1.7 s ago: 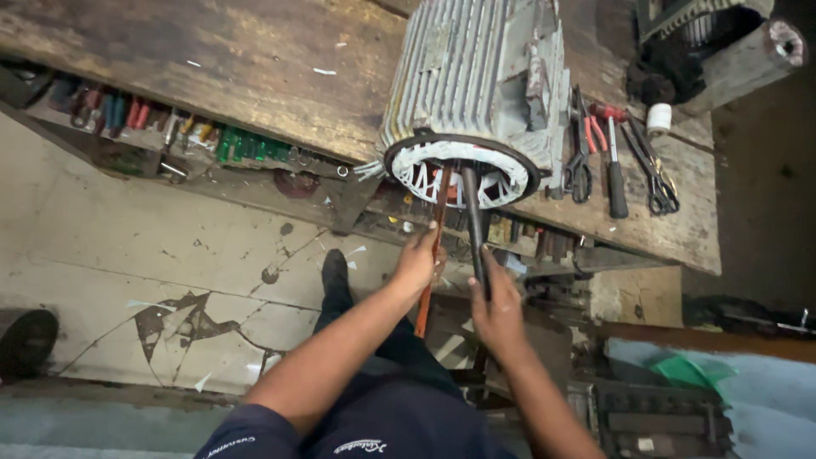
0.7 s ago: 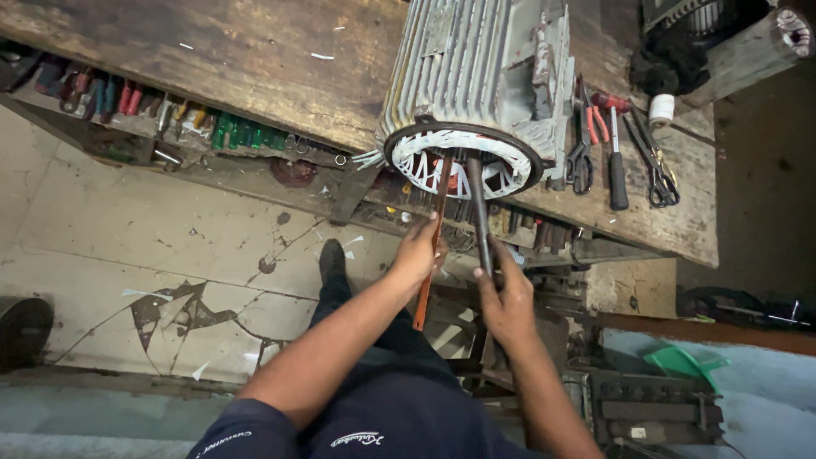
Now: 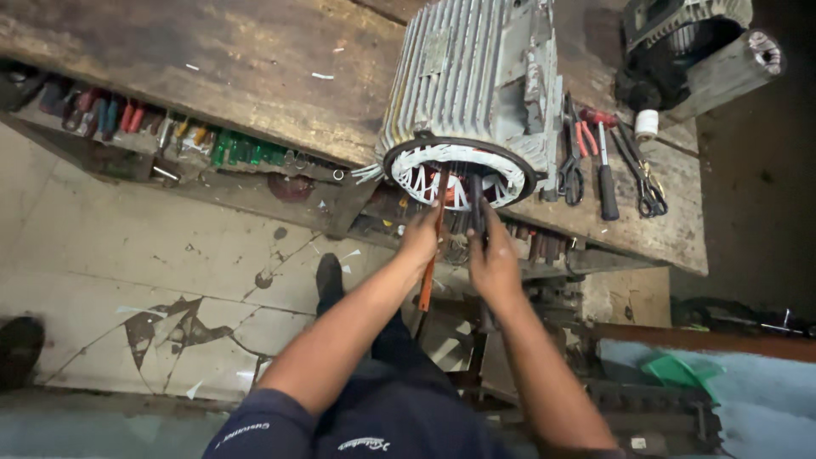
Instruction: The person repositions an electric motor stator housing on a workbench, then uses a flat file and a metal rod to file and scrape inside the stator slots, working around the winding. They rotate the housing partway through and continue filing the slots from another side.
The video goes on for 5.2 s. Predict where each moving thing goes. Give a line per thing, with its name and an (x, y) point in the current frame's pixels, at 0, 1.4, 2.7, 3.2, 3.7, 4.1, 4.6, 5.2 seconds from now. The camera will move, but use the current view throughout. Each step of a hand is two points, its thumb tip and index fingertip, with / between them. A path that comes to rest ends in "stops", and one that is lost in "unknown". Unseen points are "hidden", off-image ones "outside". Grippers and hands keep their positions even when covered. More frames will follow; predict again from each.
flat orange file blade: (435, 232) (430, 255) (441, 250) (435, 253) (437, 252) (439, 256) (443, 237) (447, 225)
dark metal rod: (481, 242) (483, 267) (511, 301) (504, 296) (488, 276) (486, 268) (488, 249) (489, 222)
left hand: (435, 203)/(444, 221) (429, 228)/(433, 253) (441, 221)/(449, 240) (436, 220)/(437, 244) (437, 222)/(442, 243) (438, 228)/(443, 248) (444, 206)/(447, 228) (447, 192)/(453, 213)
right hand: (473, 233)/(486, 201) (479, 272)/(490, 244) (498, 301)/(515, 260) (492, 301)/(509, 259) (483, 287)/(493, 253) (482, 281)/(492, 248) (479, 248)/(489, 216) (481, 224)/(492, 191)

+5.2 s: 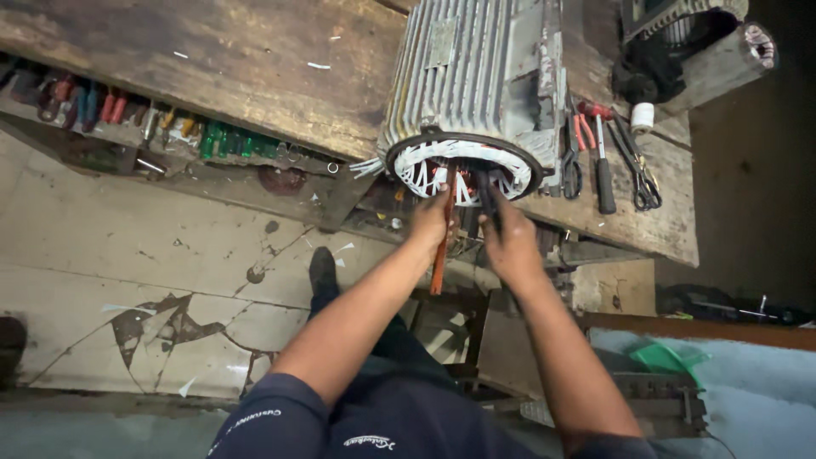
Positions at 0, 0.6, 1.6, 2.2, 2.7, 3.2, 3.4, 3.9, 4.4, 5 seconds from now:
flat orange file blade: (446, 219) (445, 222) (434, 258) (439, 250) (445, 258) (445, 258) (447, 258) (450, 263) (458, 247) (450, 232)
dark metal rod: (491, 217) (489, 214) (491, 276) (519, 304) (515, 295) (512, 287) (504, 275) (500, 264) (495, 254) (499, 228)
left hand: (446, 186)/(453, 207) (445, 187)/(455, 203) (431, 234)/(437, 253) (439, 219)/(444, 241) (444, 221)/(449, 246) (444, 222)/(448, 247) (446, 224)/(450, 249) (447, 230)/(451, 254) (453, 217)/(458, 244) (451, 194)/(456, 219)
right hand: (483, 218)/(493, 185) (481, 210)/(488, 176) (489, 283)/(497, 250) (514, 321)/(525, 280) (510, 311)/(523, 267) (503, 298)/(520, 258) (498, 281)/(511, 248) (490, 273)/(499, 240) (493, 254)/(503, 222) (493, 235)/(502, 204)

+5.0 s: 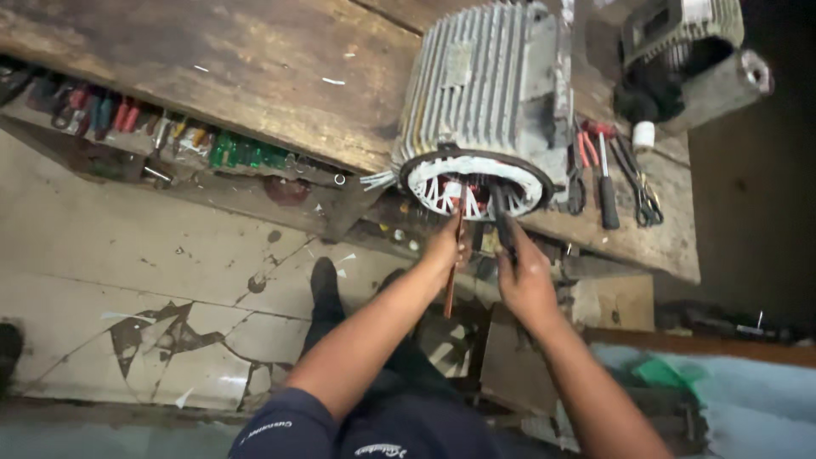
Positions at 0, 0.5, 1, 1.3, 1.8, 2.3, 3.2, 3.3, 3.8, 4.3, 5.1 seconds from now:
grey finned motor stator housing: (486, 108) (486, 108) (486, 108) (486, 108) (486, 108) (486, 108) (486, 108) (486, 108) (486, 108) (486, 108) (462, 126)
flat orange file blade: (456, 245) (457, 241) (454, 252) (453, 271) (452, 267) (448, 264) (361, 311) (290, 343) (190, 116) (248, 42) (260, 53)
dark metal rod: (506, 242) (504, 232) (518, 272) (513, 277) (531, 300) (515, 291) (512, 354) (521, 375) (596, 231) (569, 157) (633, 186)
left hand: (458, 208)/(462, 232) (457, 201)/(463, 224) (455, 217)/(461, 240) (450, 244)/(454, 268) (448, 237)/(453, 260) (446, 236)/(451, 256) (325, 387)/(323, 376) (247, 409)/(239, 397) (207, 151)/(168, 137) (267, 80)/(225, 52) (396, 24)/(366, 37)
right hand: (501, 249)/(509, 219) (495, 236)/(502, 203) (504, 266)/(513, 235) (511, 291)/(518, 262) (523, 300)/(528, 266) (509, 302)/(518, 268) (534, 424)/(522, 371) (538, 434)/(523, 384) (556, 252)/(577, 226) (528, 175)/(529, 160) (540, 137)/(519, 135)

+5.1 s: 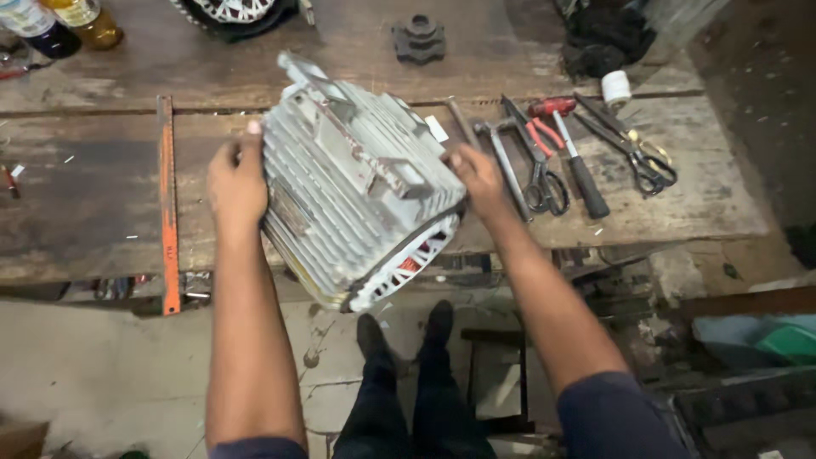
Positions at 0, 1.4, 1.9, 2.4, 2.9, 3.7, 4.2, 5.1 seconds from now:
grey finned motor stator housing: (361, 189) (377, 173) (355, 167) (337, 151) stops
flat orange file blade: (168, 207) (168, 207) (168, 207) (168, 207) (168, 207) (168, 207) (168, 207) (176, 272)
dark metal rod: (467, 128) (467, 128) (467, 128) (467, 128) (467, 128) (467, 128) (467, 128) (479, 173)
right hand: (454, 159)/(444, 160) (452, 150)/(453, 126) (439, 140)/(452, 126) (408, 159)/(436, 139) (414, 150)/(442, 131) (409, 145)/(434, 120) (499, 205)/(527, 184) (484, 172)/(503, 159)

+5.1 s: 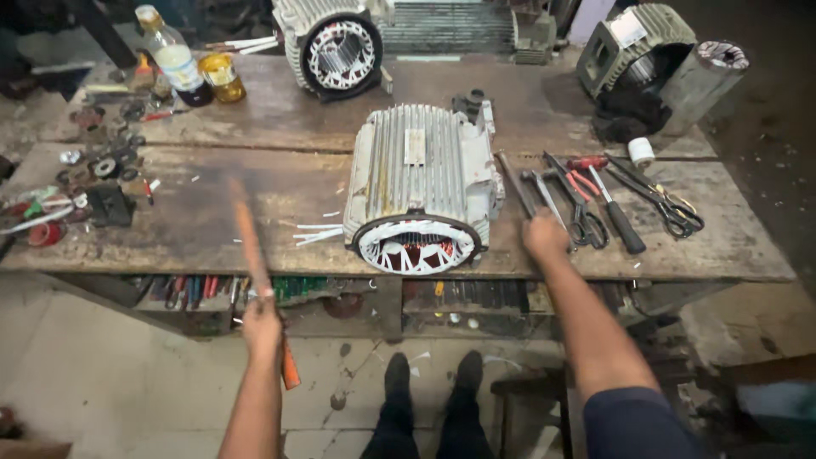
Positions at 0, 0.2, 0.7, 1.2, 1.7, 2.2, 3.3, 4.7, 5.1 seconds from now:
flat orange file blade: (261, 280) (198, 304) (345, 397) outside (368, 374) (395, 348) (410, 333) stops
dark metal rod: (529, 210) (526, 206) (552, 368) (488, 414) (483, 382) (469, 345) (445, 328) (432, 323) (429, 322)
left hand: (269, 284)/(276, 300) (233, 350)/(238, 356) (326, 439)/(326, 440) outside (338, 442)/(338, 456) (396, 330)/(402, 345) (407, 292)/(414, 309) (406, 291)/(415, 302) (406, 296)/(414, 313)
right hand: (528, 215)/(545, 206) (525, 205)/(541, 199) (552, 395)/(549, 393) (511, 454)/(513, 446) (487, 424)/(491, 416) (471, 367)/(482, 328) (458, 342)/(469, 304) (454, 340)/(462, 305) (450, 339)/(453, 307)

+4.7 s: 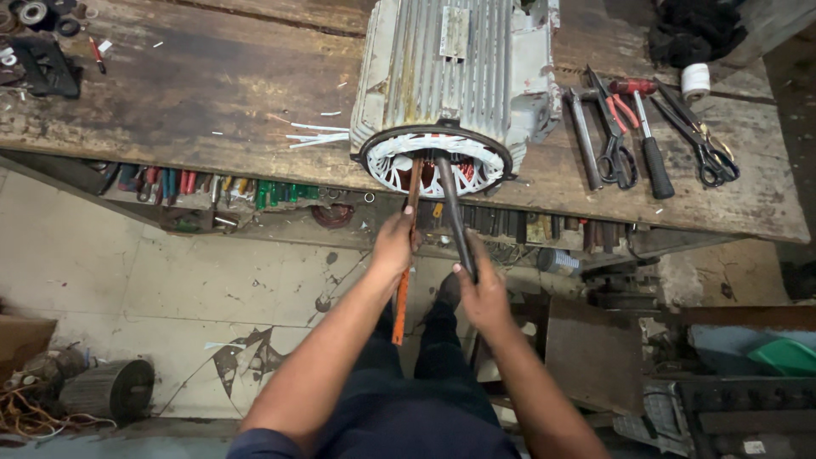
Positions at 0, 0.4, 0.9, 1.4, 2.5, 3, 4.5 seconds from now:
dark metal rod: (467, 261) (460, 258) (469, 262) (462, 253) (480, 245) (480, 257) (478, 257)
left hand: (408, 209)/(417, 222) (408, 215)/(414, 233) (413, 217)/(420, 234) (410, 207)/(420, 224) (417, 196)/(429, 211) (416, 220)/(429, 234) (417, 219)/(430, 233)
right hand: (455, 266)/(470, 232) (452, 264)/(459, 232) (465, 277)/(479, 239) (454, 250)/(466, 217) (467, 230)/(478, 195) (473, 261)/(486, 227) (468, 253)/(480, 220)

